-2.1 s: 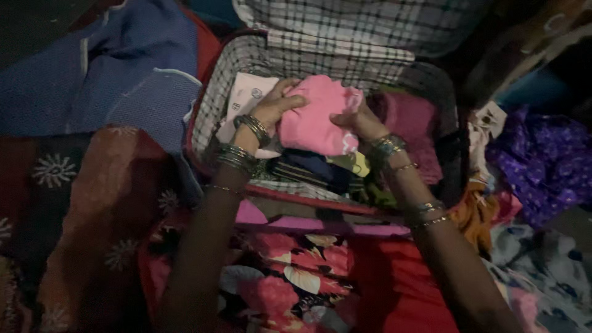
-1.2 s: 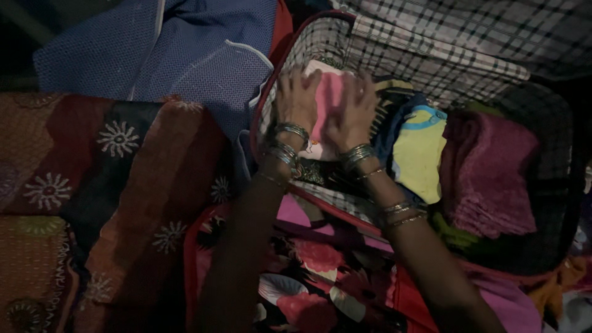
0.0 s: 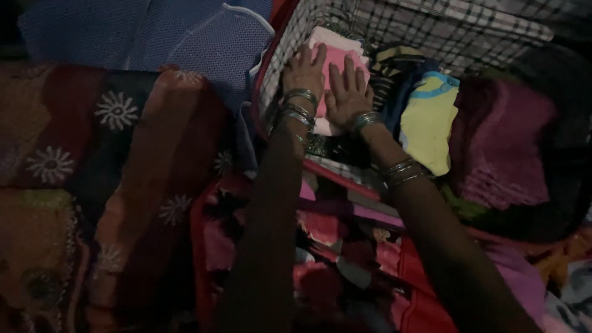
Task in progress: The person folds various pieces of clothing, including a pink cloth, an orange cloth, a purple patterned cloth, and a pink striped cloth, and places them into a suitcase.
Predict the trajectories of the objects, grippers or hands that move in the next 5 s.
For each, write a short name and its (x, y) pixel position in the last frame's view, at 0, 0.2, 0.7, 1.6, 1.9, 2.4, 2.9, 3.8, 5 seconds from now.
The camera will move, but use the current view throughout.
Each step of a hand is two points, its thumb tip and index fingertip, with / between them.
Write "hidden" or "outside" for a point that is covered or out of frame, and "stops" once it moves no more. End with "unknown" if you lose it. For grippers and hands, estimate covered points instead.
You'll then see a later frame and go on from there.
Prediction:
folded pink garment: (331, 78) (328, 62) (333, 72) stops
orange sweater with blue stripes: (562, 263) (562, 263) (562, 263) (562, 263) (562, 263) (562, 263) outside outside outside
left hand: (319, 78)/(319, 47) (322, 59)/(319, 31) (423, 91)/(421, 69) (511, 195)/(516, 176) (591, 236)/outside (549, 284)/(560, 251) (552, 279)/(553, 254) (572, 289)/outside outside
right hand: (326, 94)/(333, 64) (332, 102)/(332, 66) (418, 129)/(422, 90) (517, 225)/(546, 202) (588, 255)/outside (537, 275)/(569, 262) (554, 263)/(563, 255) (582, 303)/outside outside

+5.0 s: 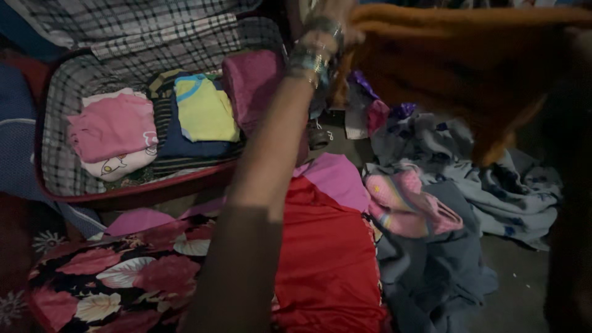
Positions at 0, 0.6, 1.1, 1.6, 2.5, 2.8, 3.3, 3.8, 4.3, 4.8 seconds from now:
orange sweater with blue stripes: (458, 65) (424, 100) (400, 136) (371, 131) (414, 129) (414, 127) (400, 128) (386, 118) (375, 132) (363, 117)
left hand: (366, 31)/(359, 0) (332, 61)/(341, 52) (354, 84)/(361, 82) (377, 91)/(381, 98) (387, 111)/(390, 92) (379, 91)/(389, 83) (405, 98)/(405, 68) (375, 77)/(377, 40) (364, 88)/(387, 88) (330, 76)/(350, 70)
right hand: (559, 40)/(570, 31) (535, 94)/(534, 76) (472, 126)/(478, 129) (380, 146)/(373, 123) (449, 83)/(441, 90) (459, 83)/(450, 84) (445, 72)/(430, 76) (412, 65)/(410, 48) (395, 95)/(386, 63) (399, 135)/(393, 106)

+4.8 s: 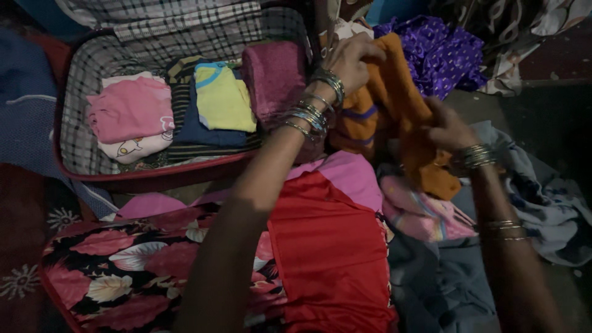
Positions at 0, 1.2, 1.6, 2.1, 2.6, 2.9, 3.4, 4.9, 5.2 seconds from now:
orange sweater with blue stripes: (393, 106) (376, 134) (371, 135) (384, 127) (413, 127) (425, 112) (424, 103) (426, 102) (436, 100)
left hand: (355, 64)/(377, 60) (368, 106)/(379, 107) (369, 110)/(381, 106) (385, 96)/(387, 83) (386, 113)/(383, 94) (389, 77)/(381, 37) (371, 58)/(372, 49) (435, 72)/(441, 26) (432, 67)/(465, 20)
right hand: (420, 130)/(416, 101) (410, 128)/(403, 123) (400, 136)/(400, 120) (423, 100)/(422, 93) (472, 81)/(477, 68) (494, 81)/(506, 55) (509, 70)/(495, 70) (435, 87)/(452, 50) (459, 82)/(468, 38)

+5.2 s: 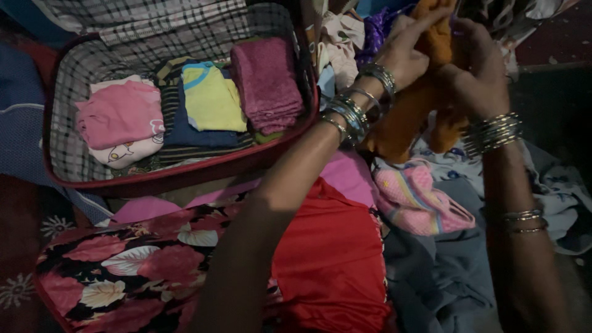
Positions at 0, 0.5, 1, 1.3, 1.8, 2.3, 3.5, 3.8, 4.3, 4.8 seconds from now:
orange sweater with blue stripes: (424, 88) (424, 104) (407, 85) (403, 99) (390, 108) (384, 106) (377, 110) (389, 84) (408, 116) (371, 152)
left hand: (418, 54)/(449, 2) (431, 56)/(447, 17) (408, 54)/(413, 12) (404, 58)/(407, 17) (409, 79)/(422, 45) (391, 82)/(400, 45) (384, 92)/(388, 71) (380, 61)/(397, 19) (358, 122)/(386, 100) (354, 181)/(369, 155)
right hand: (445, 69)/(452, 21) (470, 75)/(469, 36) (438, 94)/(441, 69) (462, 90)/(459, 88) (427, 120)/(415, 99) (423, 112)/(425, 100) (400, 128)/(408, 126) (466, 89)/(471, 79) (473, 162)/(464, 125) (429, 186)/(419, 165)

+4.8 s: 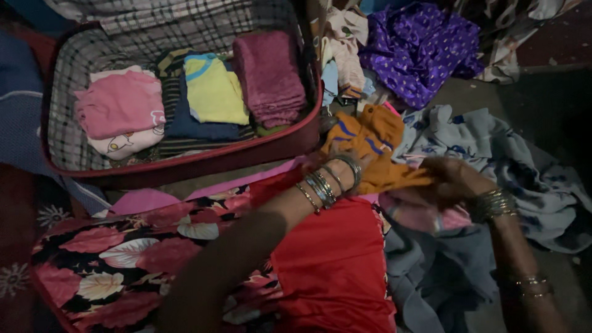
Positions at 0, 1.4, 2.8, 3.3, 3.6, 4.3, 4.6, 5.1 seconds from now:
orange sweater with blue stripes: (375, 153) (357, 148) (367, 187) (374, 141) (373, 140) (357, 138) (359, 140) (382, 137)
left hand: (357, 181)/(373, 156) (347, 175)/(341, 170) (389, 152)/(408, 127) (363, 133)/(362, 124) (369, 133)/(352, 126) (365, 129)/(351, 125) (376, 140)/(348, 120) (343, 148)/(339, 141)
right hand: (432, 188)/(423, 166) (362, 114)/(369, 102) (388, 199)/(379, 178) (388, 131)/(380, 134) (383, 126)/(380, 130) (352, 169)/(366, 117) (357, 175)/(365, 120) (387, 137)/(386, 134)

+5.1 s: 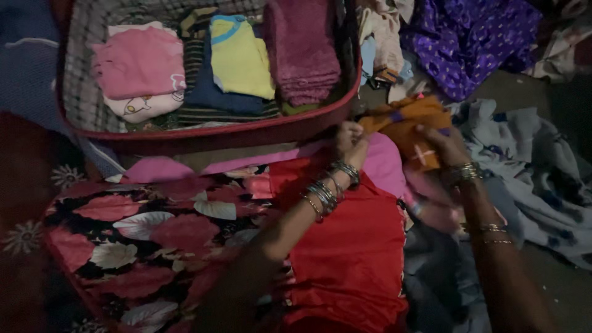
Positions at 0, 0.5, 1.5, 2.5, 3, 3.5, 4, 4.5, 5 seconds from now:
orange sweater with blue stripes: (412, 130) (412, 106) (161, 28) (169, 49) (171, 53) (161, 44) (170, 52) stops
left hand: (366, 136)/(362, 128) (421, 144)/(404, 63) (163, 38)/(177, 42) (185, 65)/(168, 30) (186, 65)/(172, 33) (181, 51)/(168, 27) (324, 62)/(320, 45) (391, 116)/(389, 73) (429, 140)/(428, 115)
right hand: (421, 130)/(418, 127) (418, 153)/(437, 89) (187, 35)/outside (188, 67)/(176, 39) (191, 68)/(181, 45) (188, 66)/(170, 37) (322, 84)/(313, 48) (397, 121)/(398, 96) (435, 142)/(435, 122)

